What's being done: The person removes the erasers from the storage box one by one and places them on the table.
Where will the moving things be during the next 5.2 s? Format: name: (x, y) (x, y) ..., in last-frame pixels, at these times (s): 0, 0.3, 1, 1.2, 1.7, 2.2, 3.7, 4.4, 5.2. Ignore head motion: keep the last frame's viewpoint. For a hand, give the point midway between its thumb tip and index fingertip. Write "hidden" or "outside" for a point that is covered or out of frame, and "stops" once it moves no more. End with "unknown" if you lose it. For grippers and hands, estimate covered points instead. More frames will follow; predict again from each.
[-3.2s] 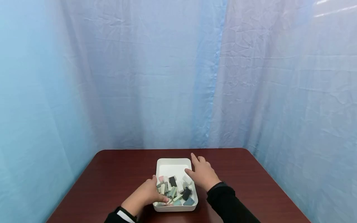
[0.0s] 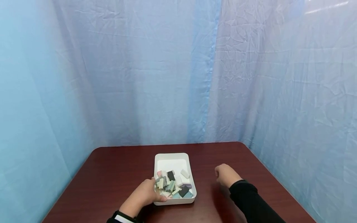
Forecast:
right hand: (219, 178) (223, 182) (223, 186) (223, 186) (218, 177) (200, 170) (171, 186) (166, 192) (172, 184)

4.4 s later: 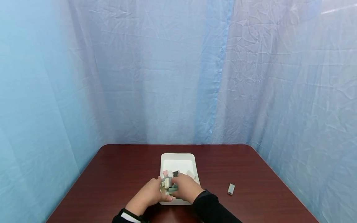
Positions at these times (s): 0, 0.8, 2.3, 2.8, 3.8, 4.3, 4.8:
sage green eraser: (173, 190) hidden (205, 187) (204, 187) (207, 188) stops
right hand: (172, 192) (177, 185) (204, 185) (205, 185) (186, 176) (178, 188) (183, 186)

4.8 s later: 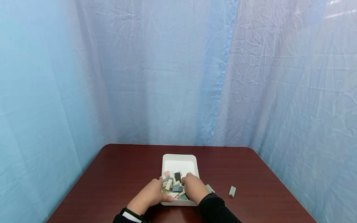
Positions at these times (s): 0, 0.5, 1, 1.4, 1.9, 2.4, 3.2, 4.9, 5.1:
white eraser: hidden hidden hidden hidden (187, 180) (216, 171) hidden hidden hidden
right hand: (185, 187) (185, 186) (184, 187) (185, 188) (188, 182) (215, 173) (237, 187) (233, 180) (222, 176)

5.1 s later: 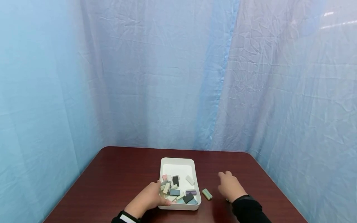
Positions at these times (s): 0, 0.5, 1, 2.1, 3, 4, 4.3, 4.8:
pale green eraser: (181, 196) (181, 196) (181, 196) (181, 196) (181, 196) (182, 196) (185, 187) (205, 184)
right hand: (219, 181) (187, 190) (185, 199) (182, 197) (179, 201) (179, 202) (183, 192) (204, 185)

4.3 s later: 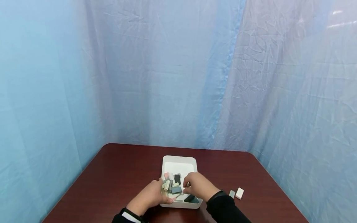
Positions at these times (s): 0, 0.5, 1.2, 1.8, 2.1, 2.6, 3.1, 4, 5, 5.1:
pale green eraser: (187, 186) (207, 183) (211, 190) (213, 191) hidden hidden hidden hidden (216, 192) (216, 192)
right hand: (184, 191) (206, 184) (211, 190) (214, 191) (215, 192) (214, 194) (214, 194) (202, 182) (185, 200) (185, 200)

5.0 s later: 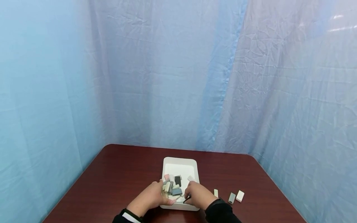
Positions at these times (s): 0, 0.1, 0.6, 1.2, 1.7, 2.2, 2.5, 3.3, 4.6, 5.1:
black eraser: (187, 199) (187, 199) (187, 198) (197, 187) (221, 185) (230, 186) hidden hidden hidden (250, 202)
right hand: (186, 202) (185, 202) (185, 204) (194, 190) (220, 188) (230, 189) (239, 187) (247, 198) (238, 188) (191, 182)

